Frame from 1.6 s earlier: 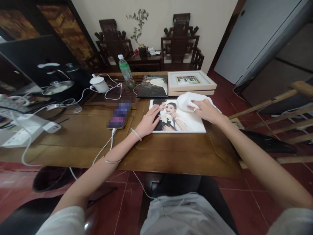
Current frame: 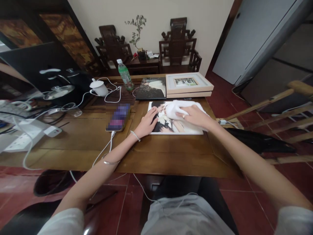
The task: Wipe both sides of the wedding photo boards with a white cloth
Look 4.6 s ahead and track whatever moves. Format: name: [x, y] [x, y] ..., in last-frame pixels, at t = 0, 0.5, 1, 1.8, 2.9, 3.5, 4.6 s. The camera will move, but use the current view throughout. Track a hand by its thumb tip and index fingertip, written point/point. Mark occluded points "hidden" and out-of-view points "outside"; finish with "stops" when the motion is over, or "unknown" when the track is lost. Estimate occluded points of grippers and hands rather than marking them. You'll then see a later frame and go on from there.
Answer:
white cloth: [182, 110] [185, 113] [181, 109] [179, 123] [178, 118] [174, 127] [184, 100]
right hand: [178, 113]/[179, 117] [183, 122]/[181, 123] [176, 113]/[175, 118] [178, 133]/[172, 134] [174, 128]/[168, 129] [175, 137]/[168, 141] [176, 100]/[178, 103]

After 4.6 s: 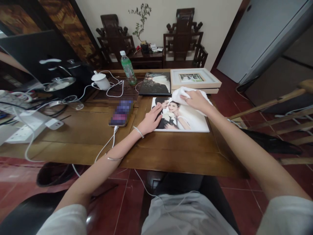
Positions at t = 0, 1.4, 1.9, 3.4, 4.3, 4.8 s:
white cloth: [189, 97] [200, 124] [189, 100] [185, 108] [184, 120] [183, 127]
right hand: [181, 96]/[182, 100] [196, 136]/[189, 136] [184, 99]/[184, 101] [178, 113]/[175, 117] unknown

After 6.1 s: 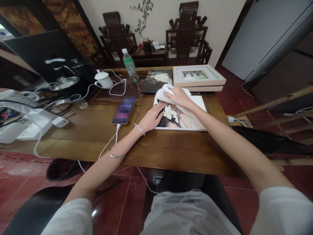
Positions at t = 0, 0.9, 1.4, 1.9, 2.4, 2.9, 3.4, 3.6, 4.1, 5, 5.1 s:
white cloth: hidden [205, 126] [195, 95] [204, 111] [195, 98] [204, 125] [199, 106] [193, 97] [198, 126] [195, 121] [194, 128]

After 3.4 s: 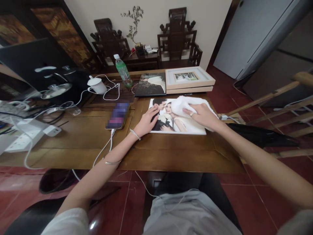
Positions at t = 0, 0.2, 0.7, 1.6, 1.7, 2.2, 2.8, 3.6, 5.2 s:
white cloth: [191, 106] [186, 98] [192, 126] [189, 121] [188, 128] [177, 96] [181, 126] [182, 119] hidden
right hand: [185, 109]/[187, 115] [180, 99]/[181, 103] [187, 135]/[185, 138] [183, 131]/[179, 134] [184, 139]/[178, 140] [168, 99]/[169, 104] [176, 136]/[171, 138] [177, 129]/[172, 131] unknown

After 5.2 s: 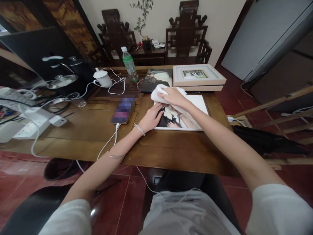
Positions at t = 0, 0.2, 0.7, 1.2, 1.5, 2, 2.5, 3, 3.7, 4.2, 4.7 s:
white cloth: hidden [169, 95] [205, 103] [202, 115] [196, 95] [205, 129] [195, 97] [203, 118] [186, 95] [189, 124] [183, 96]

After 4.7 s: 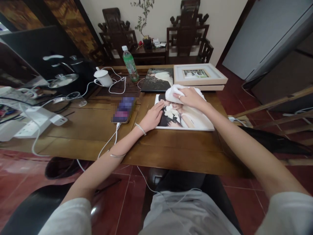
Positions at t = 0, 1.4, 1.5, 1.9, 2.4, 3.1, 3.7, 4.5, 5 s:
white cloth: [183, 95] [176, 110] [178, 119] [194, 103] [167, 95] [200, 102] [201, 107] [202, 126] [199, 92]
left hand: [162, 111]/[168, 104] [160, 104]/[164, 98] [161, 105]/[164, 99] [166, 112]/[169, 102] [166, 112]/[169, 107] [166, 112]/[170, 104] [165, 112]/[168, 103] stops
right hand: [173, 95]/[176, 100] [166, 120]/[167, 123] [174, 128]/[173, 132] [188, 107]/[191, 113] [156, 96]/[163, 98] [193, 102]/[199, 108] [194, 107]/[202, 114] [196, 136]/[202, 143] [190, 87]/[194, 91]

